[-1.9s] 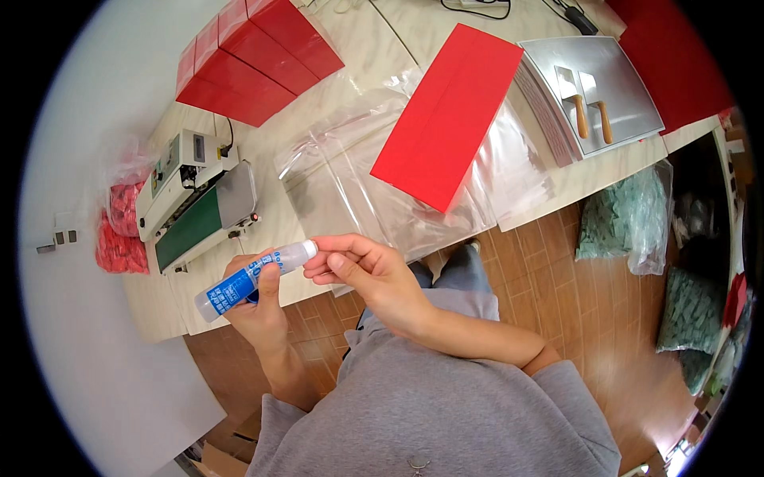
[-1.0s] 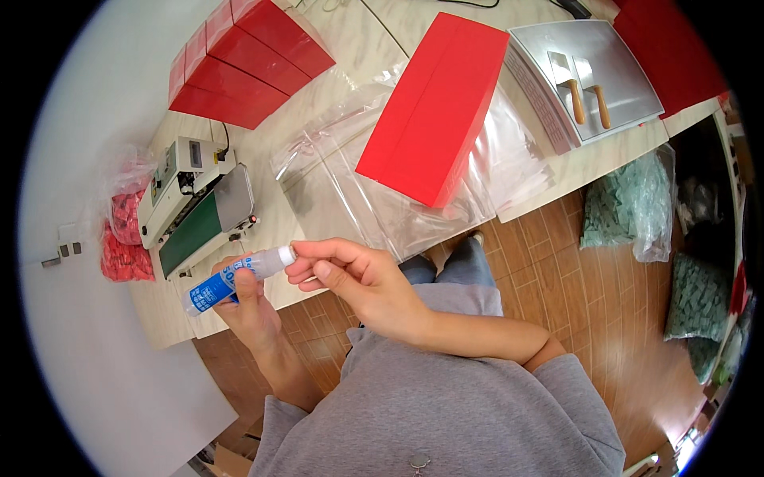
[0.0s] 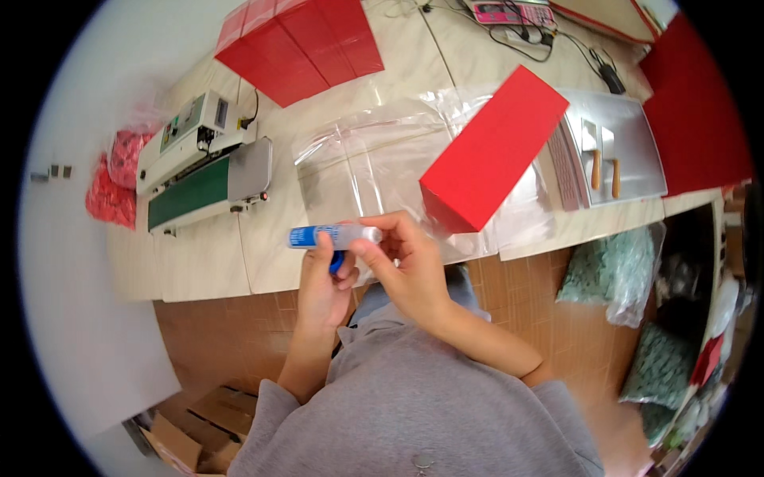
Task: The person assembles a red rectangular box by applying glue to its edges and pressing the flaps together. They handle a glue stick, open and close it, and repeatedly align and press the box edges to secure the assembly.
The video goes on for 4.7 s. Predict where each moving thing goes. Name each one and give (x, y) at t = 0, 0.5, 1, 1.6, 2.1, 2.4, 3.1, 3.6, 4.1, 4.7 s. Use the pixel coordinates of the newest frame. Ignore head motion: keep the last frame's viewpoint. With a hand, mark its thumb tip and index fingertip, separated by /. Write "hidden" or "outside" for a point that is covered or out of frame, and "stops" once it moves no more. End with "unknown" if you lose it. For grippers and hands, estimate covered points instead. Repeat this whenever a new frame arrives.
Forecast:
clear glue bottle with blue label: (332, 236) (317, 256) (315, 243) (309, 236) (315, 234) (314, 234) (322, 235) (329, 238) (256, 290) (222, 301)
small white glue applicator cap: (372, 235) (366, 246) (346, 238) (346, 233) (349, 241) (358, 236) (352, 233) (344, 226) (266, 260) (249, 280)
blue glue bottle cap: (337, 260) (315, 273) (326, 261) (315, 259) (318, 258) (320, 256) (322, 257) (324, 260) (262, 305) (231, 308)
left hand: (315, 233)/(346, 227) (327, 259)/(339, 234) (307, 231)/(342, 234) (296, 226)/(332, 226) (305, 222)/(340, 235) (301, 220)/(339, 227) (301, 223)/(339, 226) (305, 227)/(335, 232) (245, 289)/(251, 279) (210, 309)/(224, 286)
right hand: (357, 246)/(359, 227) (360, 242)/(368, 241) (342, 248)/(346, 233) (337, 247)/(348, 234) (363, 255)/(337, 235) (345, 265)/(355, 224) (348, 247)/(349, 221) (355, 229)/(337, 220) (269, 264)/(264, 255) (251, 287)/(245, 275)

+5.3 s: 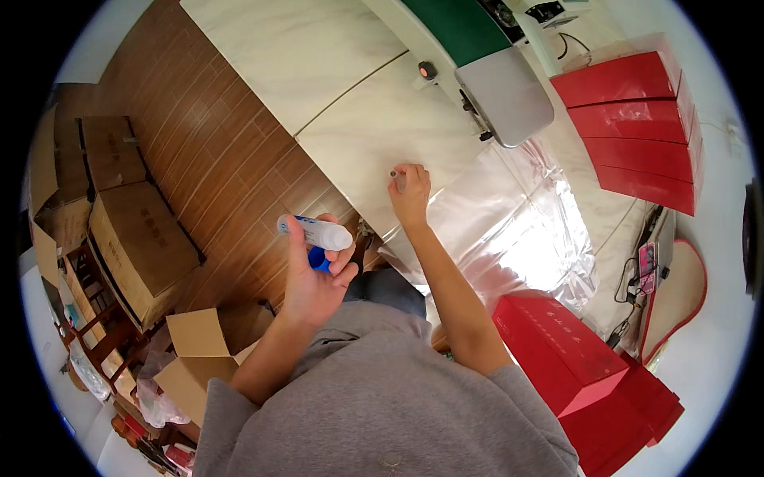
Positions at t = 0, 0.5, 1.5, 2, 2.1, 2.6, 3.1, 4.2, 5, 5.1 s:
clear glue bottle with blue label: (316, 231) (381, 250) (441, 279) (366, 161) (370, 157) (385, 166) (380, 176) (366, 156) (360, 167) (361, 168)
blue glue bottle cap: (319, 258) (368, 265) (406, 274) (364, 174) (366, 171) (374, 194) (369, 204) (359, 175) (355, 186) (354, 191)
left hand: (286, 218)/(330, 220) (352, 225)/(389, 223) (410, 238)/(426, 231) (362, 140)/(376, 157) (364, 136)/(379, 153) (375, 146)/(398, 170) (366, 157)/(396, 178) (363, 146)/(376, 154) (357, 154)/(375, 167) (357, 156)/(377, 170)
right hand: (394, 181)/(399, 169) (436, 257)/(438, 231) (485, 315)/(489, 277) (446, 260)/(434, 230) (453, 257)/(438, 230) (427, 230)/(435, 186) (433, 240)/(455, 193) (405, 199)/(418, 174) (395, 186)/(406, 160) (391, 183)/(402, 156)

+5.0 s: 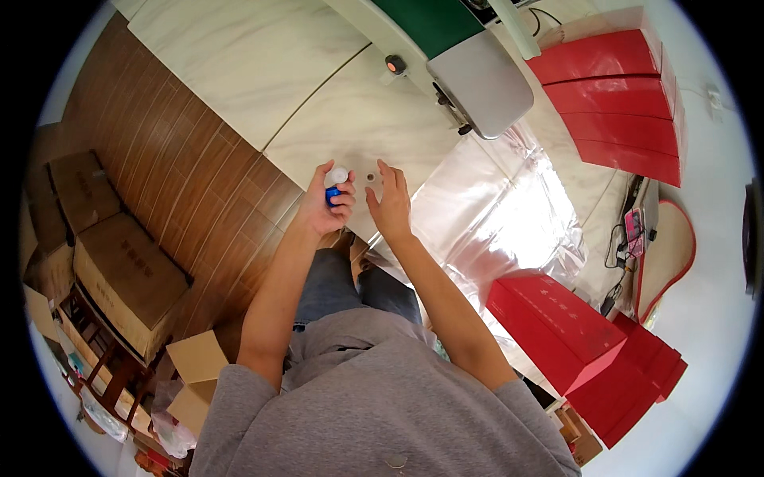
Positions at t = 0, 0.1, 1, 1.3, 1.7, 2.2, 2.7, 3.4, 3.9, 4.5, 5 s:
small white glue applicator cap: (370, 176) (370, 176) (469, 265) (499, 281) (542, 311) (559, 333) (551, 332) (540, 330) stops
blue glue bottle cap: (333, 196) (332, 200) (430, 265) (471, 277) (525, 307) (546, 335) (539, 333) (530, 330) stops
left hand: (331, 162)/(351, 172) (330, 164)/(353, 175) (460, 262)/(463, 263) (504, 282)/(496, 278) (551, 308)/(537, 309) (567, 337)/(553, 331) unknown
right hand: (373, 189)/(382, 161) (370, 185)/(378, 157) (460, 300)/(487, 269) (501, 320)/(524, 302) (571, 364)/(567, 337) (550, 392)/(565, 374) (556, 369)/(574, 370) (551, 370)/(572, 367) stops

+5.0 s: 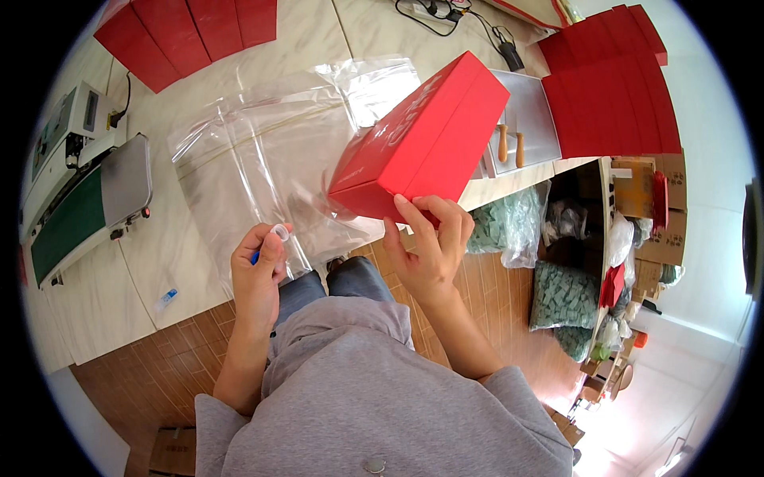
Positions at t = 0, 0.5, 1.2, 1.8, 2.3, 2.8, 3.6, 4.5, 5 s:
right hand: (394, 223)/(401, 198) (398, 226)/(397, 203) (409, 227)/(397, 204) (403, 222)/(403, 195) (406, 230)/(401, 203) (398, 225)/(392, 194) (404, 225)/(392, 194) (412, 224)/(399, 197) (423, 222)/(415, 197)

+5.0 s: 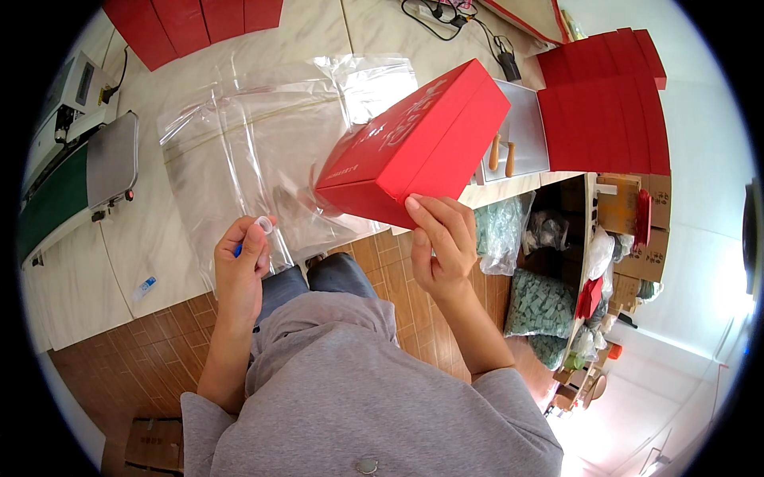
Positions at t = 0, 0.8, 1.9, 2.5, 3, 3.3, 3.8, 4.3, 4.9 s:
right hand: (417, 225)/(412, 200) (408, 230)/(401, 204) (413, 224)/(409, 199) (415, 217)/(410, 199) (407, 221)/(396, 201) (403, 226)/(397, 197) (404, 226)/(399, 199) (410, 223)/(411, 203) (407, 224)/(393, 202)

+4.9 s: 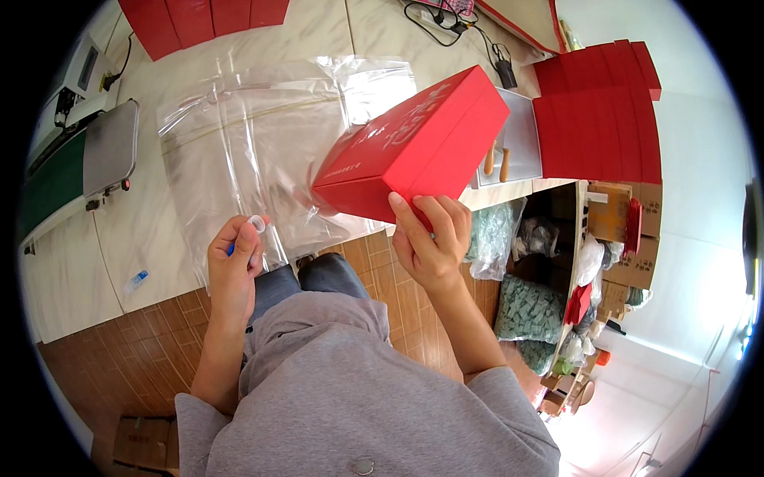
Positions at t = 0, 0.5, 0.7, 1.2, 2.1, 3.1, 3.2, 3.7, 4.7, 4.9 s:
small white glue applicator cap: (255, 224) (259, 226) (260, 228) (250, 234) (243, 238) (241, 241) (241, 241) (236, 243) (249, 238) (264, 234)
blue glue bottle cap: (230, 249) (232, 252) (234, 254) (226, 259) (222, 265) (220, 267) (219, 267) (216, 270) (246, 273) (261, 270)
left hand: (246, 223)/(263, 222) (248, 225)/(265, 225) (252, 227)/(269, 228) (239, 232)/(258, 232) (232, 239)/(252, 238) (229, 241)/(251, 237) (229, 241)/(250, 237) (225, 243)/(244, 239) (234, 236)/(254, 235) (252, 236)/(271, 232)
right hand: (408, 222)/(397, 199) (419, 215)/(419, 197) (403, 200)/(419, 183) (419, 216)/(398, 192) (422, 213)/(407, 187) (421, 218)/(403, 193) (420, 217)/(403, 192) (426, 221)/(412, 195) (430, 230)/(440, 224) (405, 230)/(413, 220)

